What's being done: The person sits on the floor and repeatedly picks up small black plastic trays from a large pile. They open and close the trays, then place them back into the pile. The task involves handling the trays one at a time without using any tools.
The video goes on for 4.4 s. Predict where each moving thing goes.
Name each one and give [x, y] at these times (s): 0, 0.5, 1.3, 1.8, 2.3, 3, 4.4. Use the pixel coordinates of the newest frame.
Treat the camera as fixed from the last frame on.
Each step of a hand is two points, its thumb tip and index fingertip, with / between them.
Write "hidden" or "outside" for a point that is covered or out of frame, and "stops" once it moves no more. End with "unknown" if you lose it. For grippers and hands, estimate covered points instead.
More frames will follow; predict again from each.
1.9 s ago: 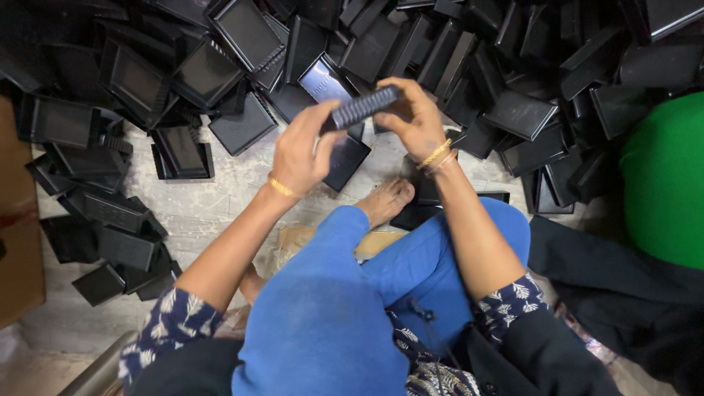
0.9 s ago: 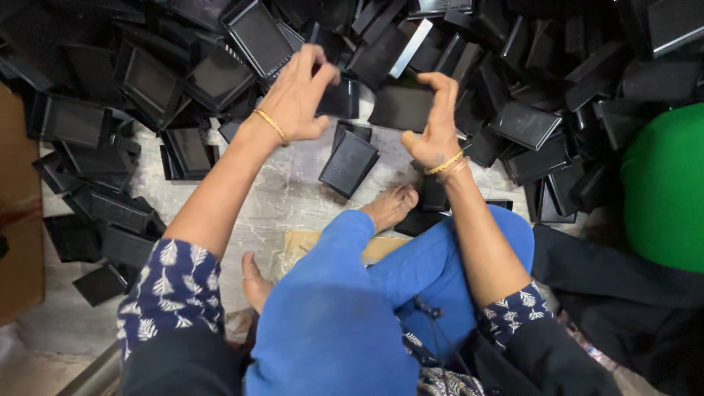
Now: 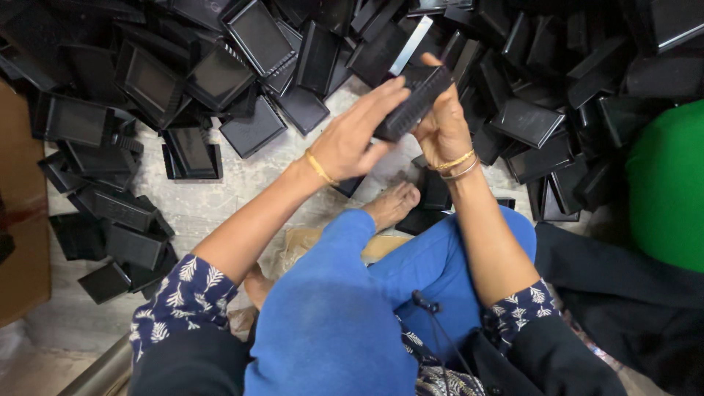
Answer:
closed black plastic case: [348, 184] [348, 184] [354, 156] [693, 143] hidden hidden hidden
closed black plastic case: [356, 132] [356, 132] [343, 116] outside hidden hidden hidden
left hand: [395, 147]/[396, 84] [335, 200]/[344, 167] [345, 179]/[328, 134] [364, 177]/[342, 121] [371, 164]/[367, 127] [361, 172]/[367, 161] [210, 280]/[207, 273]
right hand: [437, 106]/[430, 65] [377, 164]/[370, 116] [346, 167]/[370, 96] [607, 149]/outside unknown

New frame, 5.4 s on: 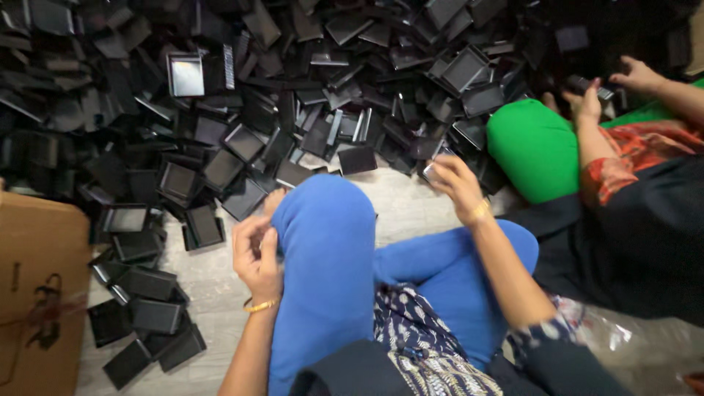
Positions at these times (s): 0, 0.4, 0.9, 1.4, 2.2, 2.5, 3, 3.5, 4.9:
bunch of black plastic trays: [152, 310] [152, 310] [165, 299] [195, 242] [227, 230] [227, 230] [227, 230] [227, 230] hidden
left hand: [270, 230]/[264, 221] [247, 245]/[219, 242] [130, 311]/[127, 351] [194, 215]/[177, 246] [254, 180]/[254, 160] [249, 160]/[257, 145] [269, 347]/[265, 320] [284, 345]/[288, 340] [337, 178]/[344, 168]
right hand: [437, 165]/[434, 156] [504, 209]/[505, 197] [500, 207]/[503, 194] [494, 206]/[501, 194] [446, 173]/[436, 142] [438, 188]/[430, 166] [455, 211]/[443, 193] [475, 208]/[461, 200] [435, 154]/[426, 123]

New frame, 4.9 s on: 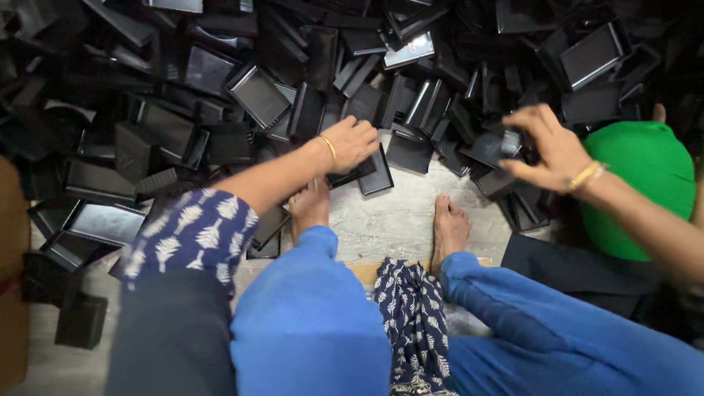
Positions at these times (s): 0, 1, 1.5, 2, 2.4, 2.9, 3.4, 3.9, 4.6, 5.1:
glossy black tray lid: [348, 172] [437, 139] [442, 149] [424, 180] [389, 224] [389, 224] [389, 224] [389, 224] [389, 224] [392, 186]
black plastic tray: [495, 148] [443, 160] [446, 168] [425, 187] [386, 232] [386, 232] [386, 232] [386, 232] hidden hidden
glossy black tray lid: hidden [338, 152] [338, 152] [338, 152] [338, 152] [334, 153] [422, 154] [437, 160] [396, 232] [395, 199]
black plastic tray: hidden hidden hidden [411, 148] [418, 171] [435, 162] [438, 165] [441, 167] [399, 239] [398, 206]
left hand: [362, 158]/[374, 147] [430, 164]/[417, 132] [429, 190]/[438, 147] [393, 197]/[408, 177] [367, 217]/[392, 196] [356, 154]/[341, 113] [418, 187]/[413, 140] [420, 194]/[428, 140] [362, 251]/[389, 238] [383, 206]/[403, 186]
right hand: [507, 169]/[509, 125] [460, 174]/[482, 124] [465, 171]/[487, 123] [450, 184]/[441, 158] [432, 190]/[431, 174] [439, 182]/[439, 153] [447, 177]/[474, 111] [466, 147]/[471, 119] [471, 189]/[475, 152] [485, 175]/[504, 144]

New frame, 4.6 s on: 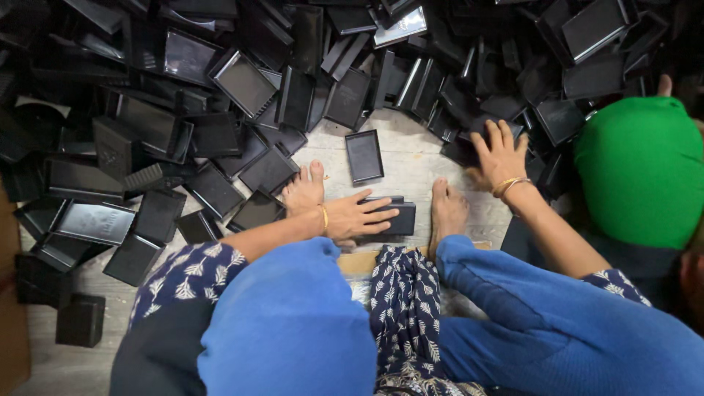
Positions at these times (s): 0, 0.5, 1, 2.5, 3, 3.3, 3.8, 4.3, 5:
glossy black tray lid: [385, 202] [385, 172] [383, 188] [388, 174] [391, 188] [382, 193] [385, 199] [384, 201] [424, 169]
glossy black tray lid: [391, 218] [389, 185] [397, 213] [389, 198] [389, 205] [387, 207] [384, 210] [382, 211] [388, 191]
black plastic tray: [394, 224] [392, 191] [401, 220] hidden hidden hidden hidden hidden hidden
shallow black tray lid: [364, 156] [364, 156] [389, 106] [400, 230] [419, 201] [399, 187] [392, 185] [394, 191] [445, 157]
black plastic tray: [486, 132] [488, 134] [445, 151] [397, 237] [422, 206] [399, 193] [386, 190] [384, 197] [426, 164]
left hand: [358, 238]/[385, 224] [378, 192]/[398, 171] [394, 146]/[396, 103] [362, 211]/[382, 187] [371, 218]/[388, 202] [371, 208]/[385, 184] [367, 205]/[383, 153] [360, 212]/[390, 180] [365, 204]/[378, 171]
right hand: [468, 171]/[472, 133] [481, 156]/[501, 123] [453, 163]/[455, 116] [416, 236]/[398, 224] [429, 221]/[430, 200] [410, 207]/[410, 181] [402, 211]/[387, 178] [404, 216]/[386, 188] [445, 178]/[439, 149]

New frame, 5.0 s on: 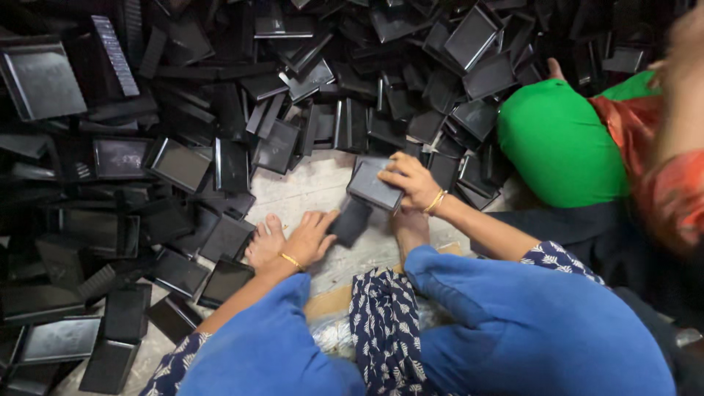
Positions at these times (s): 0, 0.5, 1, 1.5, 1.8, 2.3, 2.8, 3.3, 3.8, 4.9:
glossy black tray lid: [350, 221] [368, 229] [369, 237] [358, 237] stops
glossy black tray lid: [42, 79] [42, 79] [42, 79] [42, 79] [42, 79] [48, 86] [156, 67] [345, 170] [346, 166] [365, 160]
ribbed black plastic tray: hidden hidden hidden [402, 147] [388, 159] [395, 136] [394, 133] [363, 164] [364, 158] [369, 169]
left hand: [333, 239]/[336, 206] [324, 246]/[335, 220] [310, 194]/[319, 170] [320, 164]/[309, 139] [309, 172]/[304, 139] [150, 67]/[104, 53] [190, 101]/[168, 96] [357, 200]/[353, 142] [360, 197]/[345, 162] [344, 188]/[334, 151]
right hand: [398, 195]/[383, 171] [387, 247]/[366, 226] [392, 239]/[363, 231] [391, 161]/[391, 136] [394, 174]/[396, 150] [394, 162]/[396, 111] [389, 153]/[395, 102] [371, 200]/[364, 135] [374, 205]/[371, 133] [390, 166]/[393, 155]

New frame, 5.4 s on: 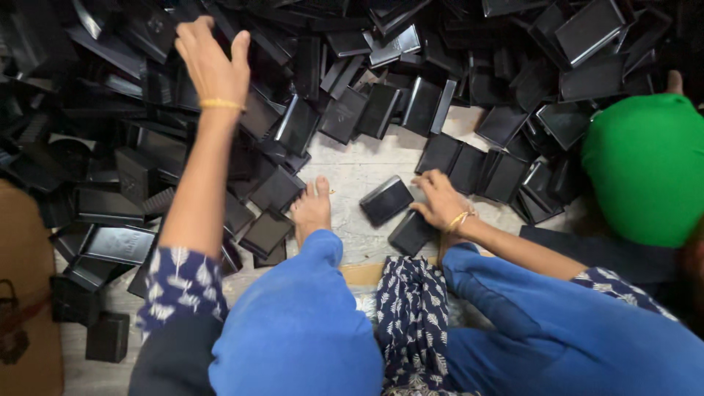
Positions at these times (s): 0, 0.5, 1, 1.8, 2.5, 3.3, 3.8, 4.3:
black plastic tray: [438, 155] [434, 147] [434, 160] [440, 152] [426, 165] [438, 160] stops
glossy black tray lid: [343, 114] [343, 114] [350, 112] [328, 138] [353, 105] [423, 161] stops
left hand: [251, 32]/[221, 14] [427, 175]/[421, 161] [355, 140]/[348, 99] [329, 162]/[322, 131] [339, 133]/[354, 115] [413, 192]/[419, 153] [404, 191]/[414, 159] [407, 195]/[419, 166]
right hand: [409, 203]/[415, 179] [431, 163]/[436, 117] [440, 157]/[447, 122] [441, 151]/[457, 117] [427, 163]/[436, 131] [428, 182]/[444, 124] [430, 183]/[443, 124] [430, 185]/[445, 130]

